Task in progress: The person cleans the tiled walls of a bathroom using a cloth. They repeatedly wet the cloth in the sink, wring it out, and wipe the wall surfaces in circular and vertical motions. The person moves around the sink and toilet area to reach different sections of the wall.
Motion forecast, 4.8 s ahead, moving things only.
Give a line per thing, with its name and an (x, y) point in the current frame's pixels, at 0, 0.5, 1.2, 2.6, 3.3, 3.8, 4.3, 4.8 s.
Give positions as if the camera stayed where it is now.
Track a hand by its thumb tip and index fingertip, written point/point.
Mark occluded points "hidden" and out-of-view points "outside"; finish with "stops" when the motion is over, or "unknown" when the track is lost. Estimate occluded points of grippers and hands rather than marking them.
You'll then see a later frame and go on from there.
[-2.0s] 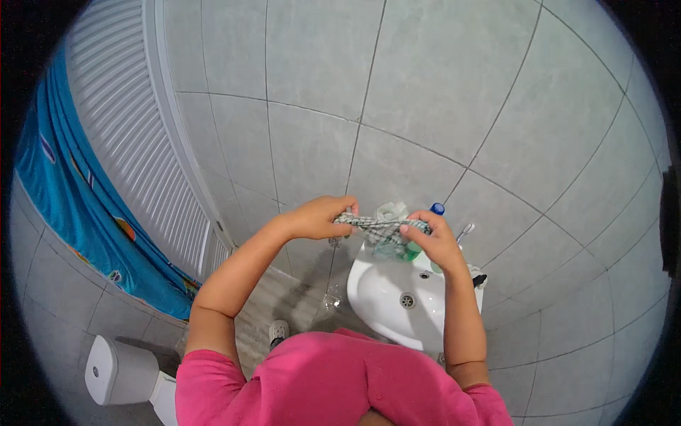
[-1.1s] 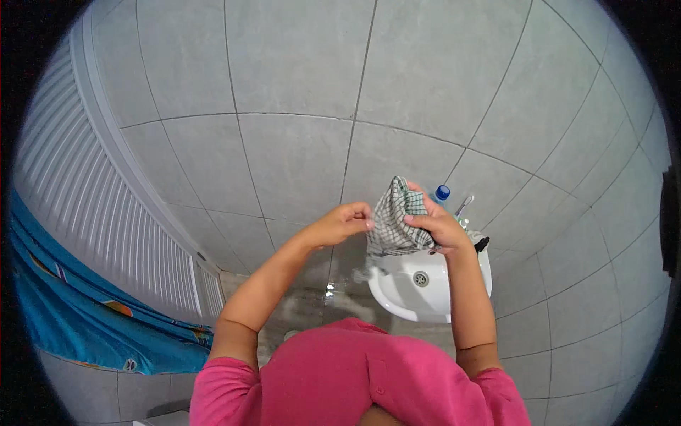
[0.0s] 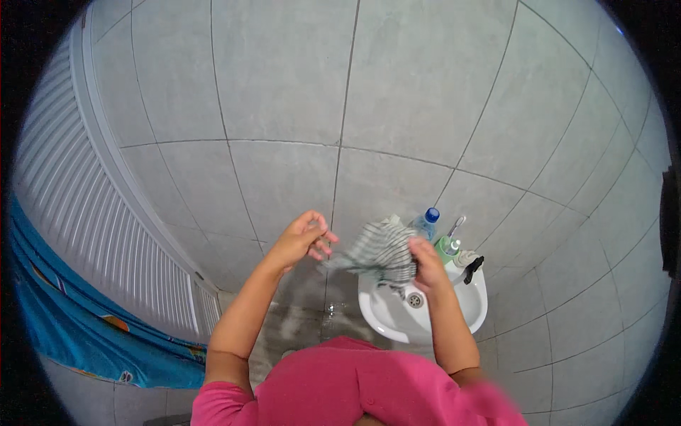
green and white checkered cloth: (383, 253) (528, 116) (530, 110) (355, 96) (290, 164) outside (245, 88) (206, 156)
left hand: (326, 225)/(326, 229) (288, 266)/(289, 268) (293, 276)/(294, 278) (255, 272)/(256, 272) (242, 269)/(244, 270) (241, 265)/(242, 265) (247, 281)/(248, 280) (215, 268)/(217, 269)
right hand: (412, 241)/(399, 237) (531, 104)/(538, 106) (504, 106)/(522, 102) (358, 121)/(348, 104) (296, 183)/(283, 171) (254, 9)/outside (259, 112)/(241, 100) (213, 170)/(202, 161)

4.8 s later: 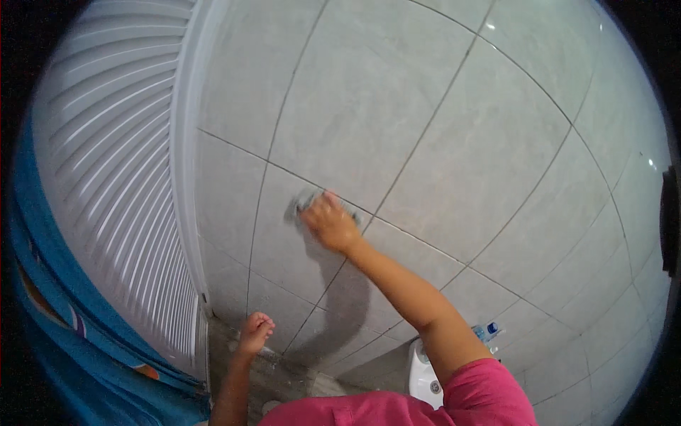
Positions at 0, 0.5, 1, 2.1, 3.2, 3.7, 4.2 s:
green and white checkered cloth: (316, 206) (327, 60) (267, 234) (434, 213) (394, 321) (400, 223) (356, 319)
left hand: (269, 322)/(268, 322) (246, 343)/(246, 343) (237, 354)/(237, 355) (275, 347)/(274, 347) (294, 362)/(293, 363) (293, 374)/(292, 373) (295, 377)/(294, 377)
right hand: (317, 224)/(309, 209) (307, 82)/(307, 61) (276, 250)/(262, 238) (417, 238)/(423, 223) (400, 315)/(410, 322) (377, 245)/(381, 233) (353, 328)/(343, 321)

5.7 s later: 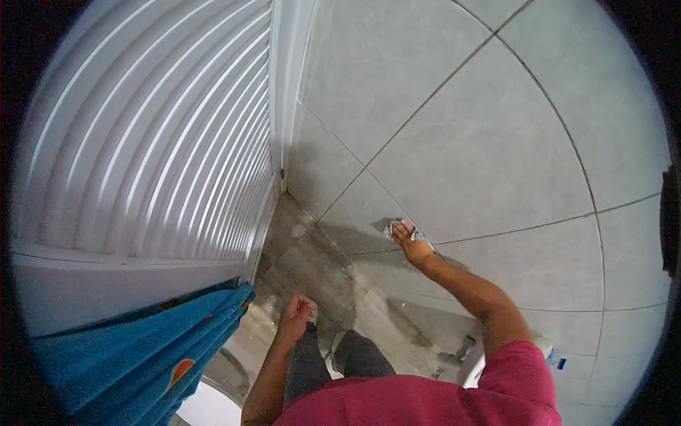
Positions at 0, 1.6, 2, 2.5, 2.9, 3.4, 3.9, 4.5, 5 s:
green and white checkered cloth: (399, 229) (426, 182) (466, 277) (640, 314) (640, 303) hidden (623, 347) (582, 363) (609, 373)
left hand: (311, 305)/(311, 304) (346, 303)/(346, 302) (392, 301)/(391, 300) (435, 303)/(434, 302) (441, 301)/(437, 300) (470, 342)/(468, 342) (485, 369)/(481, 367) (462, 385)/(457, 384) (443, 405)/(441, 403)
right hand: (402, 243)/(391, 229) (418, 201)/(406, 178) (459, 288)/(455, 271) (627, 307)/(635, 307) (628, 301)/(636, 301) unknown

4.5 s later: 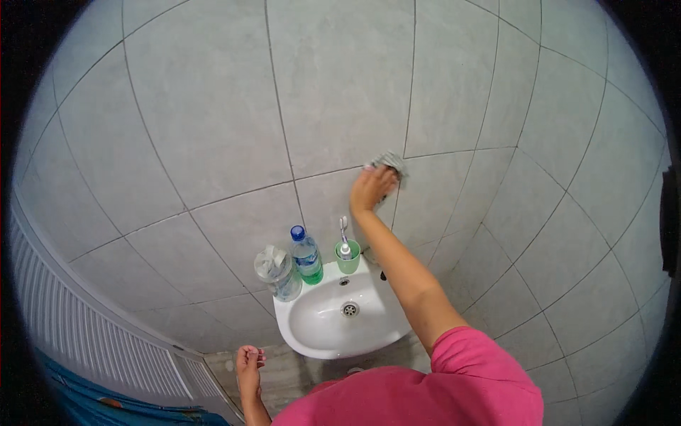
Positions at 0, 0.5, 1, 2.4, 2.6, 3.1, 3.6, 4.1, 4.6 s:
green and white checkered cloth: (387, 168) (406, 114) (410, 60) (503, 128) (467, 175) (423, 79) (366, 154) (371, 216) (400, 280)
left hand: (254, 350)/(255, 352) (269, 374)/(269, 374) (320, 337)/(319, 337) (383, 278)/(380, 279) (387, 278)/(384, 278) (383, 286)/(380, 288) (364, 308)/(360, 308) (364, 305)/(362, 305) (386, 267)/(378, 265)
right hand: (367, 166)/(385, 160) (374, 108)/(390, 100) (390, 80)/(394, 65) (493, 124)/(502, 124) (459, 168)/(468, 169) (404, 94)/(409, 82) (370, 176)/(360, 170) (377, 227)/(368, 224) (402, 267)/(393, 268)

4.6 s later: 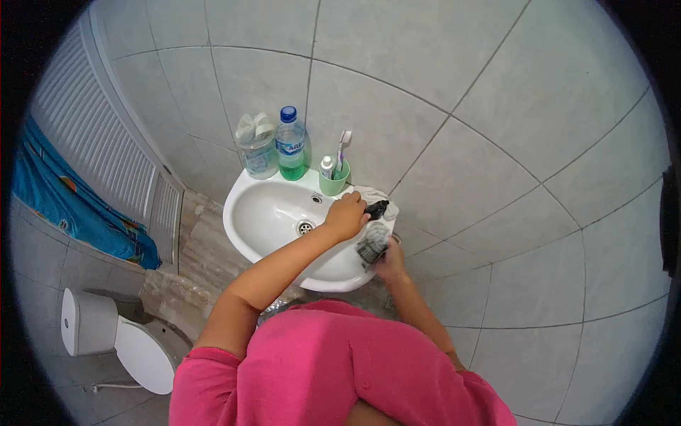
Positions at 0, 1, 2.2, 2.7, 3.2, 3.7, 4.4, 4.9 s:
green and white checkered cloth: (372, 243) (323, 232) (337, 239) (323, 234) (339, 241) (310, 236) (452, 177) (555, 163)
left hand: (367, 219)/(362, 210) (315, 229)/(331, 237) (336, 224)/(335, 233) (324, 214)/(321, 223) (320, 227)/(321, 223) (287, 234)/(288, 237) (280, 228)/(281, 230) (331, 229)/(333, 229)
right hand: (385, 233)/(377, 226) (334, 208)/(320, 216) (351, 230)/(349, 234) (360, 212)/(361, 232) (337, 231)/(331, 227) (308, 228)/(314, 238) (458, 176)/(469, 172) (568, 170)/(575, 171)

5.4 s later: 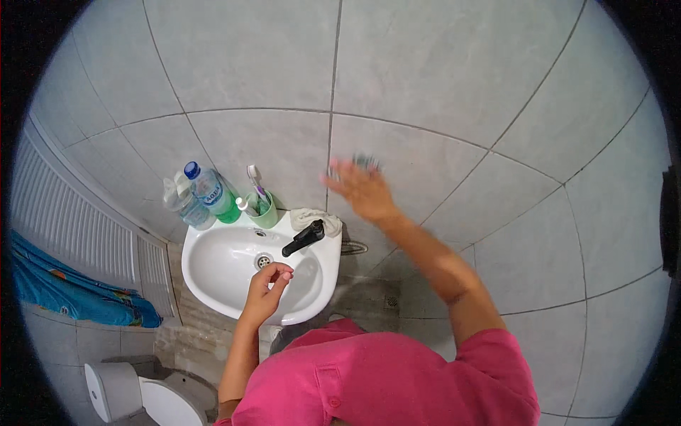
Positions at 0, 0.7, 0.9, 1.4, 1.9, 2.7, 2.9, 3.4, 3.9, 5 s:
green and white checkered cloth: (361, 167) (415, 194) (428, 221) (500, 173) (580, 105) hidden hidden (548, 385) hidden (543, 249)
left hand: (288, 275)/(289, 274) (315, 270)/(316, 269) (310, 272)/(312, 272) (319, 271)/(321, 270) (328, 266)/(331, 266) (306, 270)/(309, 272) (327, 282)/(329, 283) (366, 331)/(369, 330) (385, 341)/(387, 340) (409, 316)/(411, 316)
right hand: (353, 185)/(330, 175) (407, 206)/(396, 195) (422, 225)/(412, 213) (496, 178)/(525, 177) (564, 106)/(597, 120) unknown

